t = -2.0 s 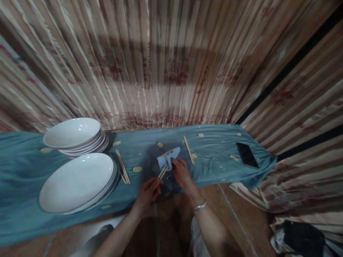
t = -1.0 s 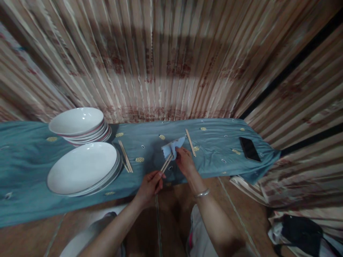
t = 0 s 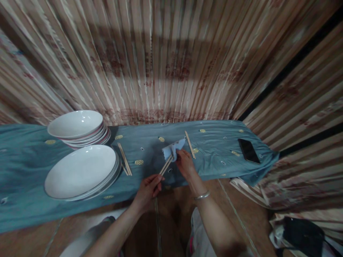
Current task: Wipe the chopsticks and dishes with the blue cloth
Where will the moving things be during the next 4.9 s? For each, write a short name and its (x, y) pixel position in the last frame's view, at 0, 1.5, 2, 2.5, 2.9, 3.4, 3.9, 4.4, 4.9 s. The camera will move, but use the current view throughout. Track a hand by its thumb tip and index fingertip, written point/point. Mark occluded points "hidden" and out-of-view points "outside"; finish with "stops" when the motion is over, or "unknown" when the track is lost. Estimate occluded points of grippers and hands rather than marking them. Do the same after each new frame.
light blue cloth: (173, 149) (161, 157) (173, 151) (175, 149) (162, 156) (166, 153) (161, 156) (155, 159) (164, 153)
pair of wooden chopsticks: (166, 167) (162, 161) (165, 167) (166, 166) (162, 160) (162, 166) (164, 168) (158, 158) (160, 166)
left hand: (163, 175)/(165, 180) (160, 172)/(164, 175) (164, 175)/(166, 179) (163, 174)/(165, 179) (160, 170)/(162, 176) (161, 171)/(163, 177) (162, 175)/(163, 181) (156, 169)/(158, 176) (158, 173)/(160, 181)
right hand: (175, 150)/(175, 150) (164, 158)/(163, 158) (175, 151)/(175, 151) (177, 149)/(177, 149) (164, 158)/(164, 158) (168, 154)/(168, 155) unknown

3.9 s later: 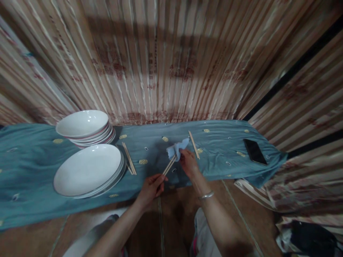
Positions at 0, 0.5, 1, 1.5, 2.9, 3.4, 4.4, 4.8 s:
light blue cloth: (165, 156) (160, 158) (168, 152) (174, 150) (162, 158) (174, 150) (185, 145) (189, 144)
pair of wooden chopsticks: (169, 167) (163, 158) (165, 166) (166, 167) (164, 158) (167, 167) (170, 164) (173, 163)
left hand: (166, 174)/(168, 181) (160, 168)/(162, 175) (162, 172)/(165, 180) (162, 175)/(165, 180) (160, 169)/(162, 176) (164, 172)/(166, 181) (165, 173)/(166, 178) (166, 172)/(166, 178)

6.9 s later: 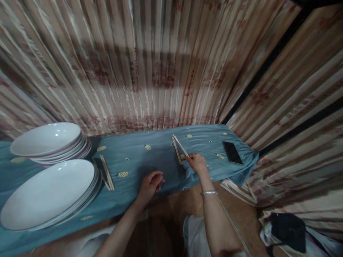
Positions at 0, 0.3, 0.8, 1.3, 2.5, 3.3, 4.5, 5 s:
light blue cloth: (188, 170) (187, 168) (192, 171) (189, 171) (191, 173) (190, 178) (175, 181) (173, 181)
left hand: (163, 175)/(162, 174) (170, 169)/(168, 162) (179, 163)/(180, 156) (180, 162)/(182, 154) (180, 160)/(183, 153) (179, 163)/(184, 156) (134, 177)/(136, 167) (126, 178)/(129, 169)
right hand: (187, 157)/(187, 161) (189, 155)/(190, 157) (189, 159)/(188, 160) (186, 158)/(185, 159) (187, 163)/(185, 164) (187, 167)/(184, 168) (168, 170)/(167, 172) (167, 170)/(167, 172)

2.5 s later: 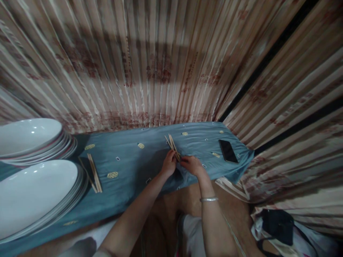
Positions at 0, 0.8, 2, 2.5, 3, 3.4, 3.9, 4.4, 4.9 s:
light blue cloth: (185, 173) (185, 178) (168, 182) (167, 182) (164, 181) (156, 178) (158, 166) (158, 160) (148, 163)
pair of wooden chopsticks: (95, 173) (95, 173) (95, 173) (90, 171) (101, 162) (125, 161) (126, 165) (131, 161) (124, 158)
left hand: (174, 159)/(178, 152) (174, 163)/(178, 155) (124, 178)/(127, 168) (115, 179)/(119, 170) (111, 178)/(121, 167) (127, 187)/(139, 176) (126, 180)/(123, 169) (125, 175)/(129, 172) (125, 169)/(126, 169)
right hand: (182, 163)/(179, 163) (181, 167)/(178, 168) (161, 170)/(160, 173) (161, 170)/(160, 173) (159, 169)/(158, 171) (153, 167)/(152, 167) (161, 153)/(155, 155) (162, 153)/(156, 157) (154, 161)/(155, 160)

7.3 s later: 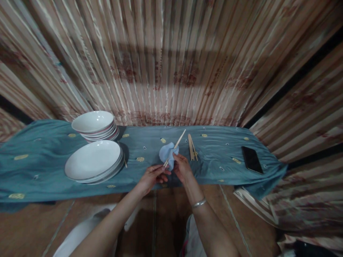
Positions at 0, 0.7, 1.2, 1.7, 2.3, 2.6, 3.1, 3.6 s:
light blue cloth: (168, 155) (151, 158) (151, 158) (156, 159) (171, 154) (179, 151) (161, 159) (177, 152)
pair of wooden chopsticks: (173, 151) (156, 151) (154, 147) (163, 148) (173, 154) (170, 163) (165, 154) (165, 167)
left hand: (168, 167)/(169, 168) (152, 167)/(152, 170) (151, 161)/(152, 165) (158, 162)/(158, 168) (166, 167)/(167, 172) (167, 172)/(168, 175) (160, 166)/(160, 174) (160, 174)/(161, 178)
right hand: (172, 153)/(170, 154) (153, 159)/(152, 160) (154, 160)/(152, 163) (157, 159)/(157, 164) (172, 151)/(172, 152) (182, 149)/(182, 148) (161, 159)/(162, 161) (179, 150)/(180, 150)

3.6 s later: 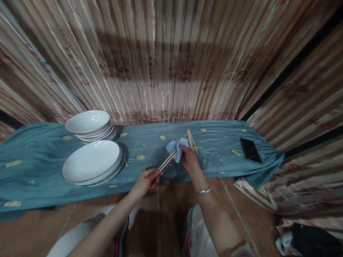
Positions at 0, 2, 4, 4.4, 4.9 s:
light blue cloth: (177, 148) (161, 151) (151, 160) (171, 153) (173, 153)
pair of wooden chopsticks: (166, 163) (159, 157) (153, 158) (160, 168) (162, 169)
left hand: (162, 170)/(163, 175) (151, 169)/(154, 172) (146, 170)/(150, 178) (154, 176)/(157, 185) (157, 177)/(160, 185)
right hand: (179, 145)/(180, 145) (162, 148)/(164, 150) (152, 158)/(153, 161) (172, 149)/(174, 150) (175, 150)/(176, 151)

